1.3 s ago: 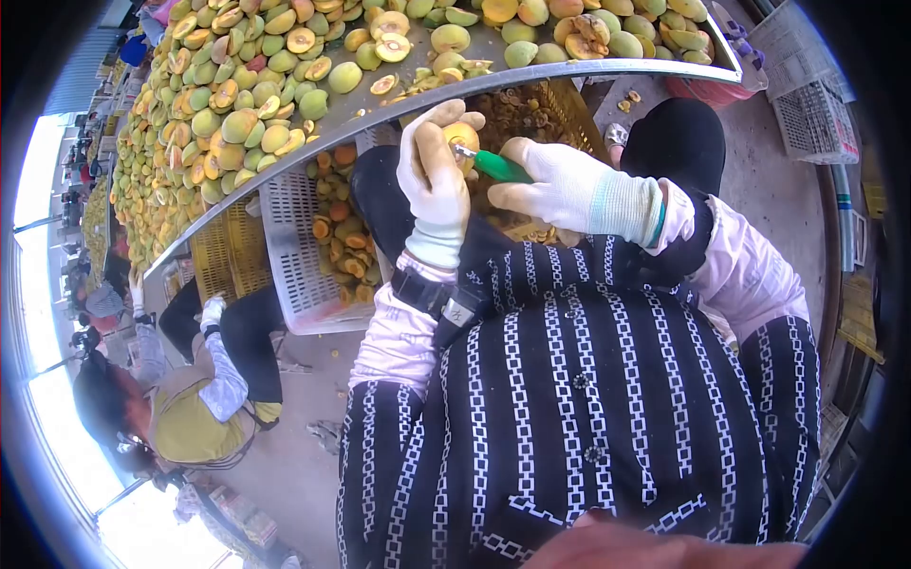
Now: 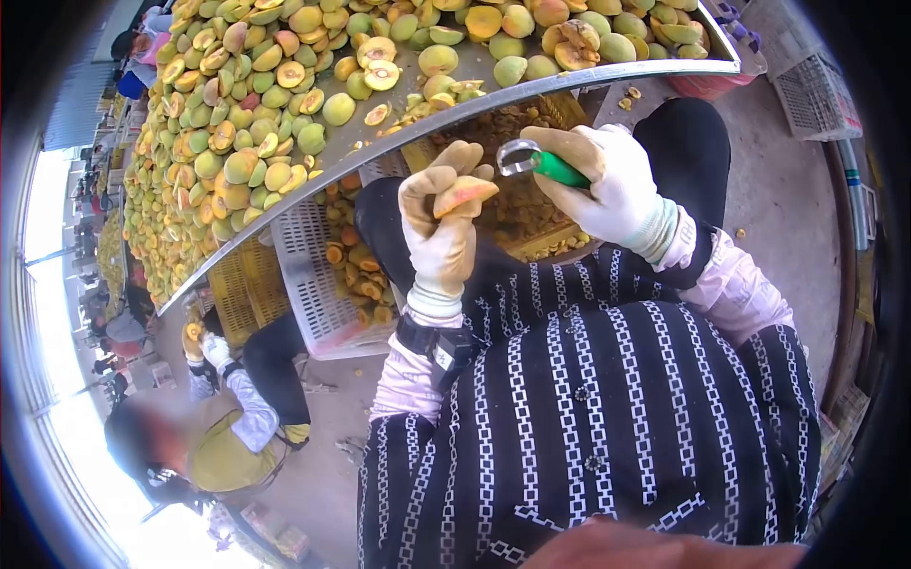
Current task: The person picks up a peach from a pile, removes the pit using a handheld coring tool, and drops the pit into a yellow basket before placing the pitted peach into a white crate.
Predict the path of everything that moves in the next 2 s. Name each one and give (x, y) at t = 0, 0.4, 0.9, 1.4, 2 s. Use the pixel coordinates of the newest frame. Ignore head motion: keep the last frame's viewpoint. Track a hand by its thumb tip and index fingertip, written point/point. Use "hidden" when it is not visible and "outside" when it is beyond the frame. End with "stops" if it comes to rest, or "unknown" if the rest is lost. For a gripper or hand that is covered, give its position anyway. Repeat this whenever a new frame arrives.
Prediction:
yellow peach half: (464, 196) (479, 184) (474, 202) (378, 226) (459, 222)
green-handled coring tool: (547, 165) (538, 166) (562, 154) (516, 171) (540, 145)
left hand: (470, 195)/(447, 166) (481, 176)/(463, 152) (475, 195)/(463, 163) (373, 235)/(351, 199) (466, 226)/(442, 193)
right hand: (543, 178)/(531, 136) (542, 189)/(527, 139) (567, 170)/(564, 146) (524, 196)/(502, 157) (551, 165)/(547, 145)

